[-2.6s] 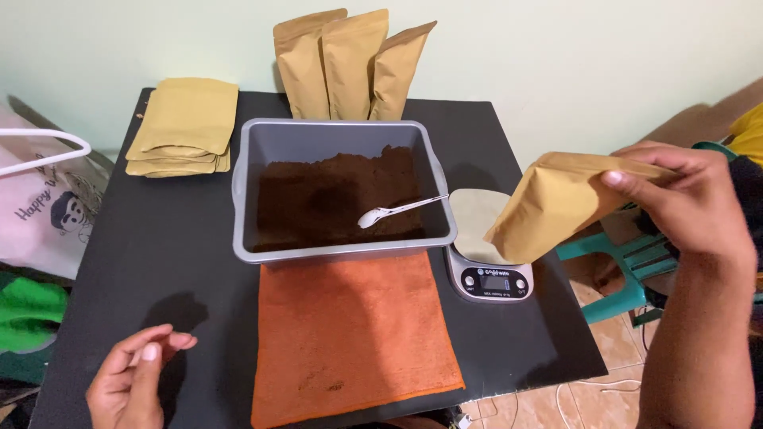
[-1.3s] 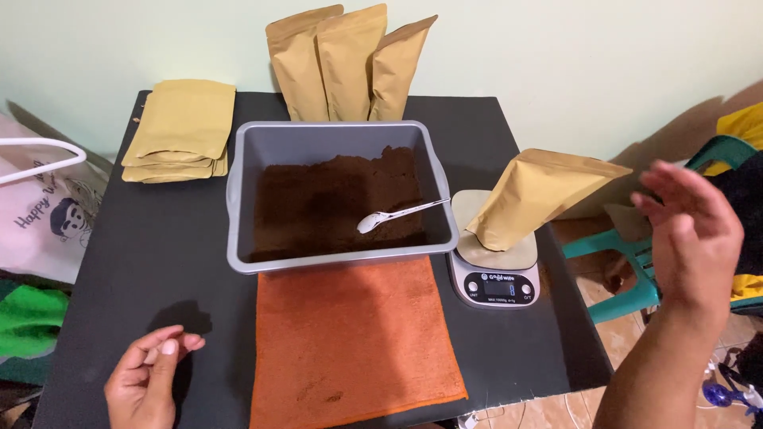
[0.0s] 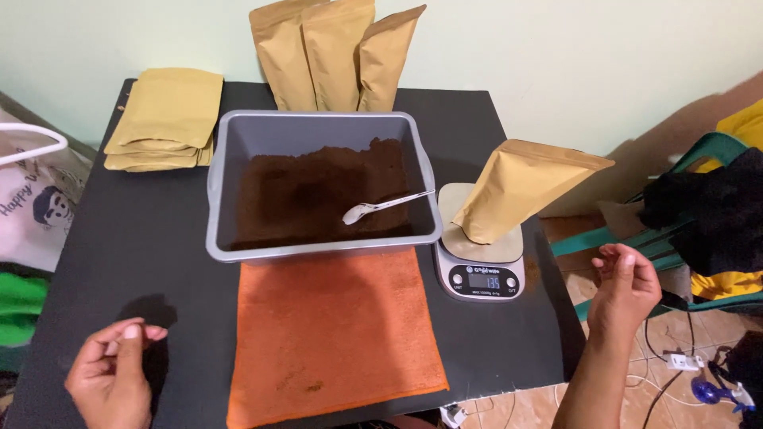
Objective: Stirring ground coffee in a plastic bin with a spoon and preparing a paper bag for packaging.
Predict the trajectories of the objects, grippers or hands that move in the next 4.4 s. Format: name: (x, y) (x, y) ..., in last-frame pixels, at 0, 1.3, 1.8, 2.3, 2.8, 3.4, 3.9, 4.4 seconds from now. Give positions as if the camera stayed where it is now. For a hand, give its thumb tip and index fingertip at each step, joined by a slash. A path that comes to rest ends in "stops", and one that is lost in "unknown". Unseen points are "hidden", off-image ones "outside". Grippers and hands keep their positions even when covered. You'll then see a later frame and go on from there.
kraft paper pouch with coffee: (519, 188) (519, 188) (509, 185) (478, 238) (364, 340) (342, 344) (340, 347) (369, 349)
left hand: (133, 326)/(138, 322) (66, 381)/(78, 345) (163, 400)/(167, 380) (184, 392)/(186, 382) (329, 316)/(339, 298) (286, 334)/(316, 313) (289, 336)/(310, 331) (309, 348)/(320, 352)
right hand: (629, 254)/(618, 252) (558, 200)/(563, 120) (541, 155)/(545, 158) (501, 220)/(555, 222) (345, 319)/(387, 318) (355, 324)/(340, 316) (345, 319)/(348, 334) (363, 315)/(382, 314)

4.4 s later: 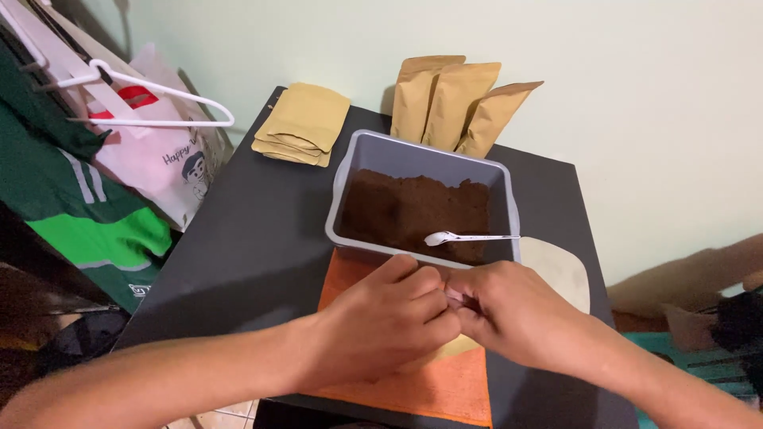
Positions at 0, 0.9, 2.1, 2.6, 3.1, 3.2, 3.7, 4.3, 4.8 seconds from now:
kraft paper pouch with coffee: (455, 342) (432, 310) (424, 291) (420, 286) (421, 316) (419, 307) (416, 299) (423, 306) (430, 318)
left hand: (414, 320)/(428, 323) (429, 341)/(415, 349) (402, 343)/(400, 311) (402, 341)/(372, 327) (385, 335)/(386, 325) (384, 323)/(378, 327) (404, 341)/(392, 321) (413, 320)/(388, 324) (407, 322)/(393, 321)
right hand: (458, 310)/(479, 313) (453, 326)/(449, 326) (393, 350)/(400, 322) (393, 337)/(395, 337) (403, 331)/(409, 300) (402, 330)/(407, 305) (412, 327)/(418, 326) (417, 326)/(414, 306) (432, 326)/(427, 302)

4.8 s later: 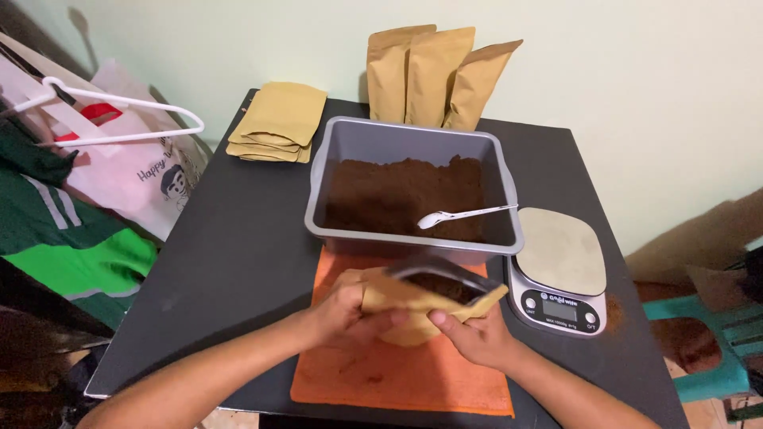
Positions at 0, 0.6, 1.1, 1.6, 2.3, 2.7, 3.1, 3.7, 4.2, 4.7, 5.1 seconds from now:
kraft paper pouch with coffee: (429, 302) (429, 305) (427, 299) (434, 303) (421, 273) (426, 287) (423, 276) (420, 270) (420, 264) (420, 273) (423, 276)
left hand: (403, 309)/(388, 310) (420, 304)/(424, 315) (421, 330)/(418, 267) (433, 371)/(434, 264) (403, 337)/(394, 314) (386, 312)/(379, 316) (400, 313)/(385, 309) (397, 313)/(379, 311) (409, 311)/(378, 304) (397, 310)/(397, 311) (397, 310)/(389, 303)
right hand: (433, 310)/(424, 285) (442, 300)/(441, 291) (433, 315)/(436, 278) (435, 363)/(431, 249) (411, 337)/(405, 321) (414, 319)/(412, 294) (412, 312)/(406, 314) (406, 314)/(407, 312) (406, 309)/(405, 292) (406, 319)/(401, 319) (413, 322)/(404, 310)

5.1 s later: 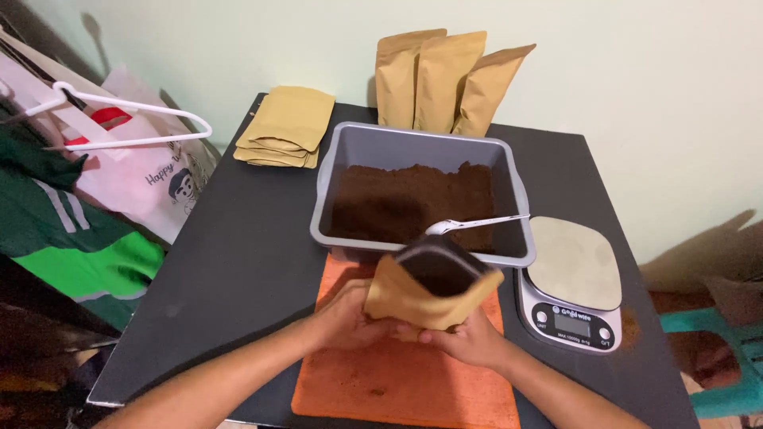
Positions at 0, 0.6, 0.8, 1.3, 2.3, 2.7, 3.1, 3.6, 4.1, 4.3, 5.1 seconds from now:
kraft paper pouch with coffee: (429, 290) (427, 302) (426, 300) (428, 305) (428, 299) (424, 271) (419, 276) (431, 280) (422, 294) (425, 296) (427, 333)
left hand: (401, 324)/(393, 316) (404, 339)/(402, 309) (407, 324)/(409, 311) (399, 326)/(409, 301) (378, 322)/(402, 333) (396, 323)/(381, 325) (392, 322)/(398, 333) (402, 326)/(394, 319) (402, 320)/(394, 321) (407, 340)/(402, 316) (404, 334)/(405, 326)
right hand: (418, 337)/(409, 323) (430, 322)/(429, 328) (426, 328)/(416, 318) (421, 329)/(412, 315) (423, 329)/(430, 327) (408, 328)/(408, 319) (413, 332)/(409, 331) (406, 337)/(406, 303) (412, 339)/(412, 309) (420, 327)/(419, 318) (409, 354)/(412, 313)

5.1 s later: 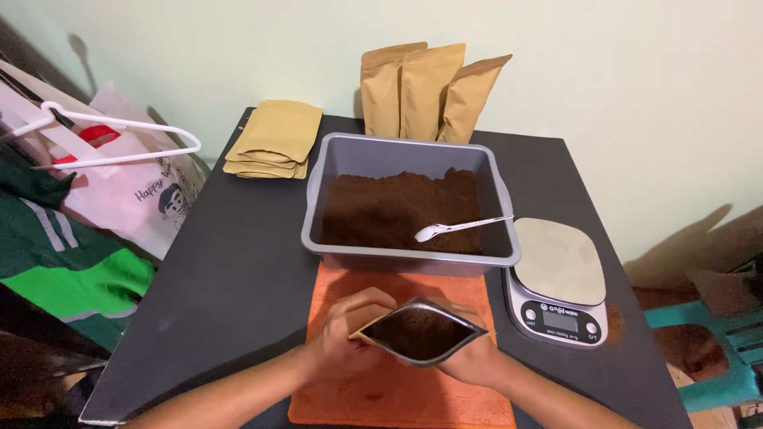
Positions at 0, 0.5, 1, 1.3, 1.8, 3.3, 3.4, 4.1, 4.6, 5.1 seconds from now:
kraft paper pouch with coffee: (420, 331) (424, 351) (413, 296) (419, 305) (420, 281) (415, 274) (416, 270) (422, 273) (423, 291) (428, 328)
left hand: (397, 333)/(398, 325) (424, 400)/(426, 301) (408, 338)/(405, 309) (402, 324)/(408, 320) (400, 343)/(395, 327) (394, 332)/(396, 316) (393, 332)/(395, 318) (396, 321)/(389, 322) (398, 325)/(388, 319) (387, 324)/(378, 334)
right hand: (404, 353)/(405, 313) (391, 379)/(428, 271) (409, 329)/(410, 309) (409, 325)/(405, 318) (403, 332)/(401, 324) (405, 336)/(399, 306) (405, 336)/(399, 305) (408, 329)/(401, 300) (415, 332)/(410, 316) (404, 342)/(403, 314)

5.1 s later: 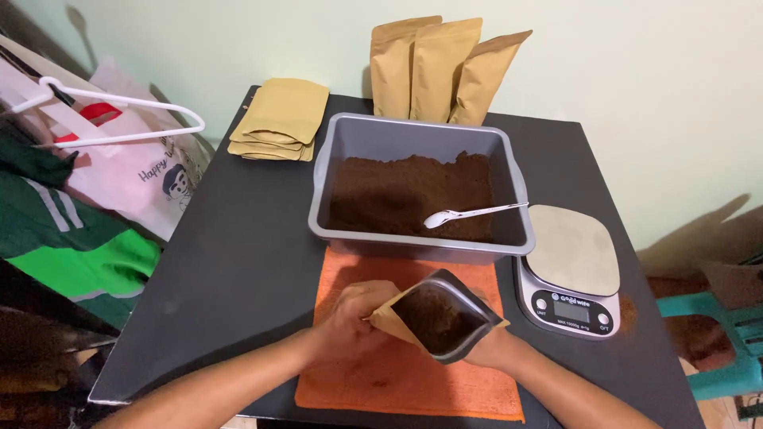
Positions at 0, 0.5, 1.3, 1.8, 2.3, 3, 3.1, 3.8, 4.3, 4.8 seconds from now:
kraft paper pouch with coffee: (436, 317) (427, 306) (428, 286) (432, 267) (426, 276) (419, 294) (424, 297) (431, 329) (434, 328) (421, 292)
left hand: (394, 312)/(386, 322) (408, 396)/(416, 261) (406, 336)/(403, 303) (409, 323)/(403, 308) (405, 324)/(407, 312) (401, 327)/(406, 329) (390, 324)/(416, 338) (405, 331)/(398, 329) (403, 399)/(420, 301) (407, 359)/(401, 317)
right hand: (411, 330)/(410, 302) (417, 369)/(413, 296) (416, 317)/(417, 303) (399, 323)/(402, 292) (405, 325)/(397, 299) (424, 331)/(417, 325) (423, 337)/(422, 332) (419, 363)/(416, 324) (427, 398)/(436, 265) (405, 350)/(404, 326)

